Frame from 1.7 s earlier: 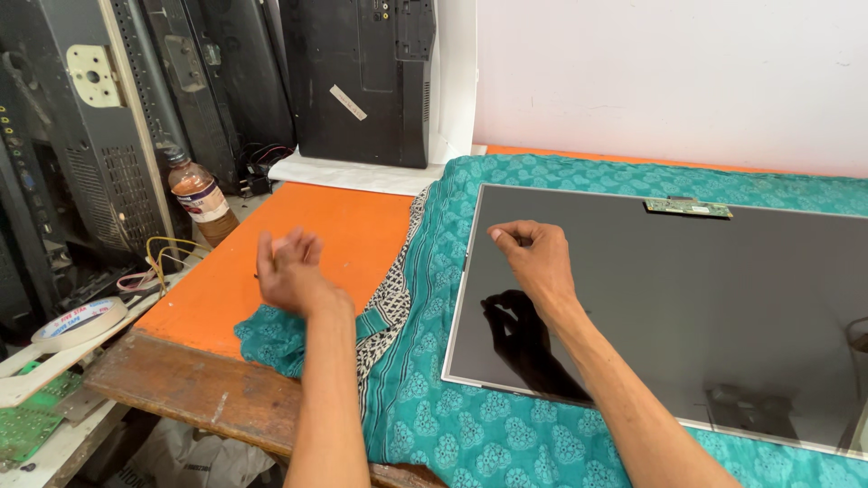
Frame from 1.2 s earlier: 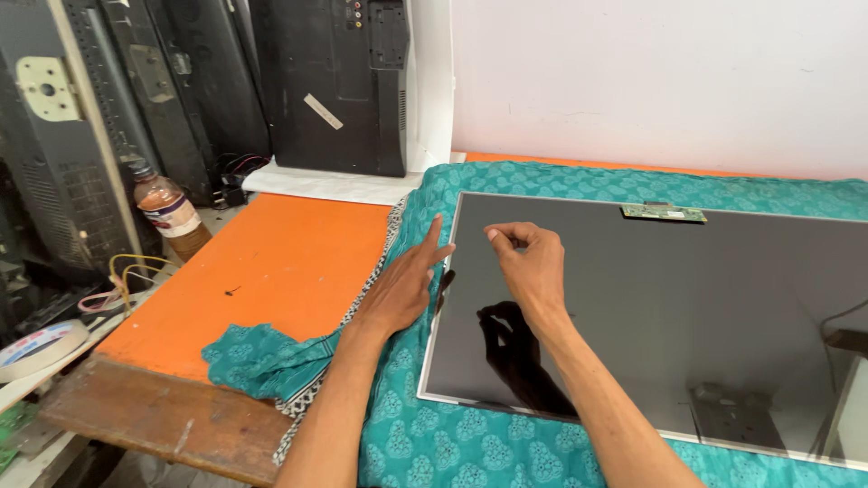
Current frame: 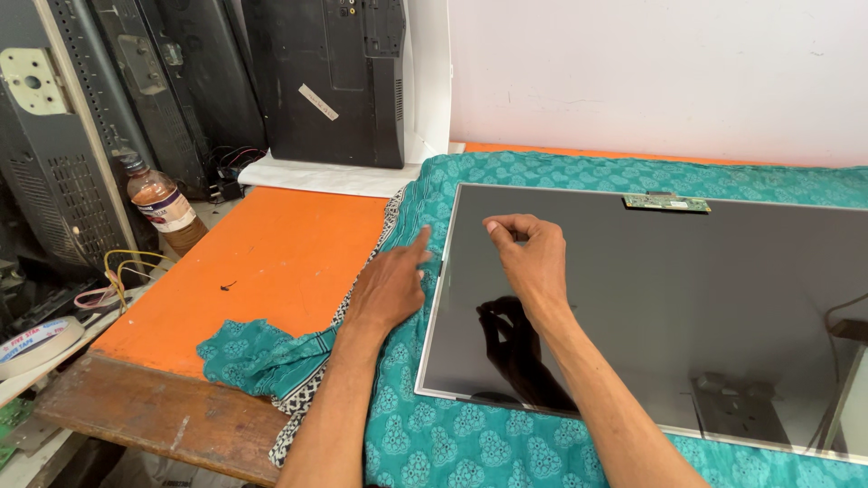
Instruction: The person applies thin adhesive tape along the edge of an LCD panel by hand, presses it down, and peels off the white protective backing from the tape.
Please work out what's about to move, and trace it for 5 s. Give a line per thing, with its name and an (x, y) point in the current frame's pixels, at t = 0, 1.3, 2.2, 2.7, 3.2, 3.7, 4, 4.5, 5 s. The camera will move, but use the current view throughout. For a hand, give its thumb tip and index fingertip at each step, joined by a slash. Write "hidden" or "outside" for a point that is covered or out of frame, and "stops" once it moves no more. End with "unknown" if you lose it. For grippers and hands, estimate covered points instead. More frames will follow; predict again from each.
left hand: (414, 276)/(424, 223) (441, 274)/(434, 260) stops
right hand: (491, 225)/(488, 223) (490, 226)/(487, 226) (487, 233)/(483, 230) (471, 243)/(469, 241) stops

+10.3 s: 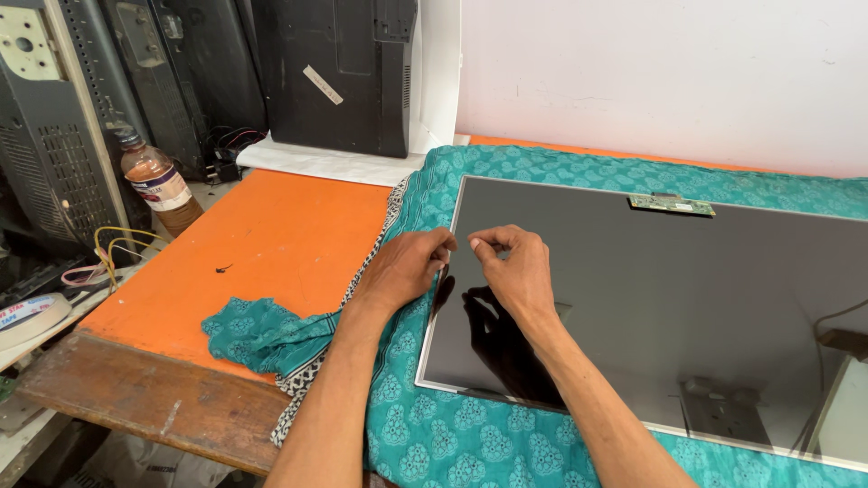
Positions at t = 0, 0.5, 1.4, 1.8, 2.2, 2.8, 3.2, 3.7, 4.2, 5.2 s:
left hand: (438, 261)/(448, 247) (444, 258)/(450, 237) (446, 265)/(437, 259) (446, 262)/(442, 255) (446, 257)/(443, 253) (445, 256)/(441, 251) (442, 263)/(440, 259) (433, 275)/(437, 262) (441, 263)/(447, 244) (443, 253)/(448, 234)

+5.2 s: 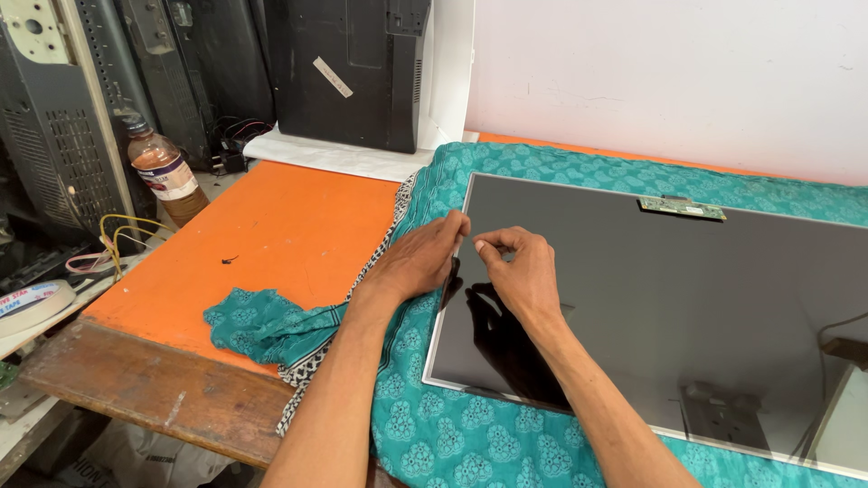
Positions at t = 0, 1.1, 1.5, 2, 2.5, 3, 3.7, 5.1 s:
left hand: (450, 249)/(456, 231) (455, 258)/(450, 247) (451, 254)/(451, 244) (450, 257)/(451, 245) (447, 253)/(451, 241) (448, 255)/(455, 241) (451, 245)/(445, 233) (448, 242)/(447, 224)
right hand: (480, 243)/(478, 240) (479, 243)/(476, 241) (480, 244)/(477, 243) (477, 243)/(474, 241) (479, 243)/(476, 241) (477, 242)/(474, 242) (478, 242)/(476, 238) (462, 250)/(491, 193)

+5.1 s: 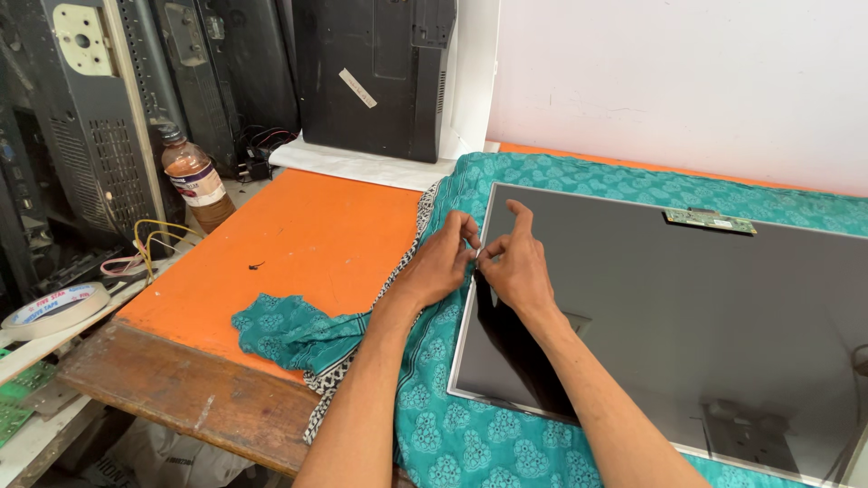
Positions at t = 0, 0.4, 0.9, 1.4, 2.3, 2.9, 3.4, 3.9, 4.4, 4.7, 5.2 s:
small strip of white tape backing: (476, 253) (476, 260) (474, 256) (477, 252) (477, 252) (481, 244) (444, 240) (427, 237) (404, 216) (402, 217) (383, 233)
left hand: (470, 250)/(469, 232) (474, 268)/(470, 260) (474, 257)/(472, 256) (475, 255)/(473, 245) (471, 253)/(470, 254) (476, 243)/(475, 240) (440, 240)/(438, 242) (425, 237)/(422, 245) (402, 214)/(402, 227) (398, 216)/(396, 219) (384, 242)/(368, 266)
right hand: (484, 259)/(514, 203) (484, 256)/(513, 201) (482, 260)/(509, 204) (480, 256)/(510, 200) (486, 260)/(509, 203) (485, 249)/(515, 198) (532, 224)/(526, 203) (487, 263)/(463, 229) (575, 218)/(563, 189) (569, 198)/(562, 177) outside/(711, 467)

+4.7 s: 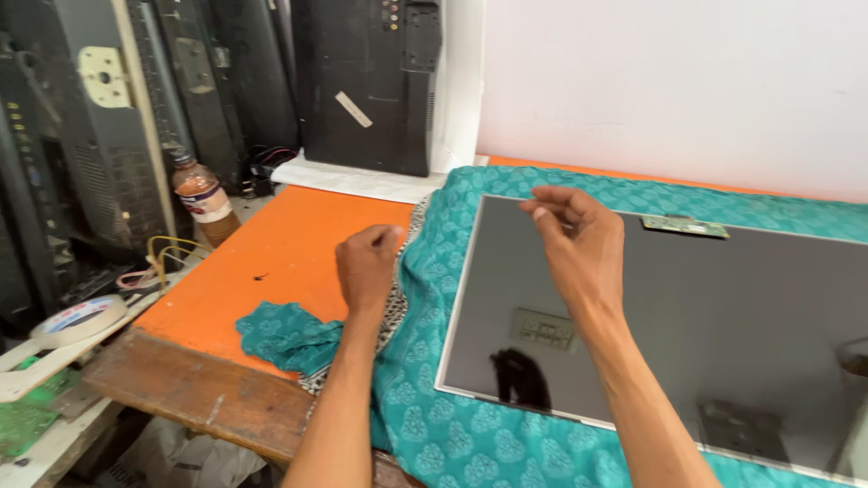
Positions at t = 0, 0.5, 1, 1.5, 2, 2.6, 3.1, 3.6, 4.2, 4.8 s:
small strip of white tape backing: (397, 230) (380, 246) hidden hidden hidden hidden hidden hidden hidden hidden
left hand: (394, 230)/(392, 232) (381, 253)/(367, 276) (326, 297)/(335, 238) (531, 419)/(548, 363) (509, 442)/(515, 366) (496, 443)/(490, 358) (476, 421)/(445, 352) stops
right hand: (541, 210)/(535, 191) (682, 469)/(673, 449) outside (754, 479)/(745, 464) outside/(702, 468) (594, 455)/(560, 416) (589, 437)/(523, 426) (587, 439)/(519, 429) (582, 428)/(532, 429) (587, 438)/(516, 428)

